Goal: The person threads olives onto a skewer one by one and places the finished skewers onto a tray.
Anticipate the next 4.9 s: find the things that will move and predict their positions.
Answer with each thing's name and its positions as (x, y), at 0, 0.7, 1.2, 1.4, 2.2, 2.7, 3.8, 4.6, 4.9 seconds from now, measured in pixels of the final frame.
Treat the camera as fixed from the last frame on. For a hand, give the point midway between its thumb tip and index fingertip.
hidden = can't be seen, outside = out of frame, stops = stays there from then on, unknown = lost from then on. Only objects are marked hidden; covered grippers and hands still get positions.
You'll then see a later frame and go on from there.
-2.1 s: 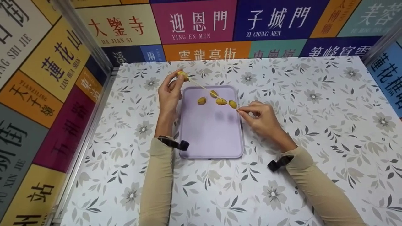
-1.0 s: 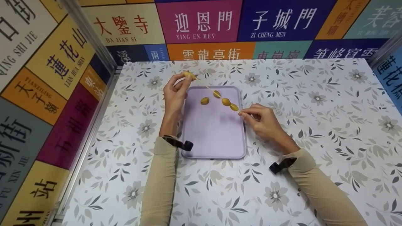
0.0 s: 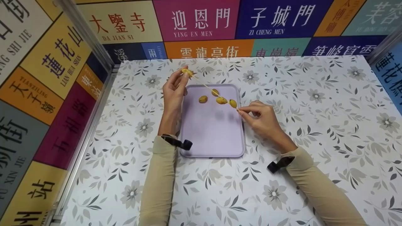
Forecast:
yellow-green olive: (188, 72) (191, 72) (193, 73) (193, 73) (197, 74) (200, 75) (205, 76) (208, 79) (208, 79)
left hand: (191, 68) (193, 68) (196, 69) (197, 70) (200, 71) (203, 72) (209, 74) (211, 77) (213, 78)

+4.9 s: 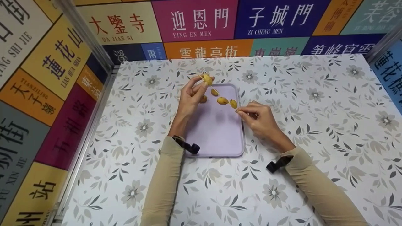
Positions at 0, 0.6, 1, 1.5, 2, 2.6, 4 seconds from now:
yellow-green olive: (207, 79) (211, 81) (213, 82) (215, 83) (217, 84) (218, 85) (223, 83)
left hand: (212, 78) (215, 79) (217, 80) (218, 81) (220, 82) (222, 84) (211, 84)

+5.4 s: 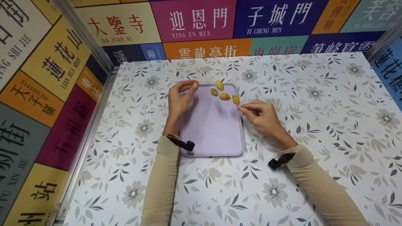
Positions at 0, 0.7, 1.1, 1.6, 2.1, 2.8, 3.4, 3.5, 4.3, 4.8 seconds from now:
wooden skewer with olives: (223, 92) (211, 96) stops
yellow-green olive: (219, 85) (213, 95) stops
brownish-yellow olive: (195, 84) (182, 79) (183, 78) (182, 79) (183, 79) (181, 80) (182, 79) (183, 80) (188, 82) (192, 83)
left hand: (200, 80) (186, 75) (186, 76) (185, 75) (186, 75) (185, 75) (184, 73) (185, 74) (191, 77) (195, 78)
right hand: (244, 107) (240, 112) stops

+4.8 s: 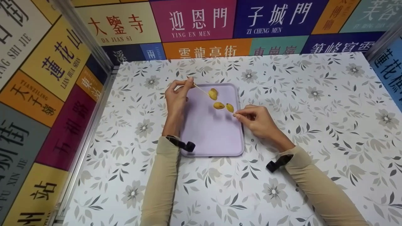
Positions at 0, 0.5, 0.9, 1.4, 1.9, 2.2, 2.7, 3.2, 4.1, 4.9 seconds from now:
wooden skewer with olives: (210, 97) (212, 97) (212, 97) (213, 97) (214, 97) (214, 97) (215, 96) (216, 97) (227, 85) (227, 85)
yellow-green olive: (212, 95) (214, 94) (214, 94) (214, 94) (215, 94) (215, 94) (215, 93) (215, 93) (227, 80) (226, 80)
brownish-yellow olive: (192, 83) (196, 85) (200, 88) (202, 89) (204, 90) (205, 91) (207, 91) (208, 90) (218, 74) (217, 75)
left hand: (194, 78) (199, 80) (202, 82) (204, 84) (206, 85) (208, 85) (209, 87) (211, 83) (220, 90) (216, 81)
right hand: (238, 113) (239, 114) (239, 113) (238, 113) (239, 113) (239, 113) (239, 114) (237, 116) (244, 105) (245, 105)

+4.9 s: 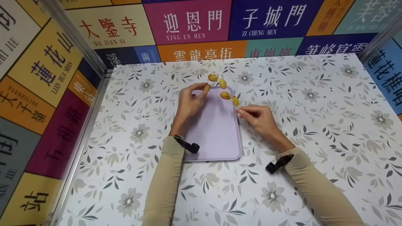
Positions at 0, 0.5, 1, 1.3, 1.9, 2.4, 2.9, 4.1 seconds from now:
wooden skewer with olives: (223, 89) (214, 93) (206, 101) (206, 101) (206, 100) (206, 100) (207, 101) (209, 103)
yellow-green olive: (222, 83) (215, 90) (208, 98) (209, 98) (209, 99) stops
brownish-yellow olive: (213, 78) (205, 85) (197, 95) stops
yellow-green olive: (207, 89) (188, 77) (178, 77) (176, 78) (177, 78) (182, 78) (186, 79) (193, 84)
left hand: (212, 84) (191, 74) (179, 73) (178, 73) (181, 74) (186, 73) (190, 74) (197, 79)
right hand: (242, 108) (238, 114) (235, 118) stops

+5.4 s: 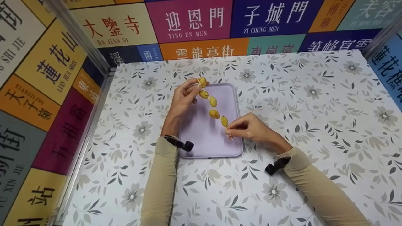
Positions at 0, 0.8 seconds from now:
left hand: (205, 81) (184, 92)
right hand: (231, 130) (225, 122)

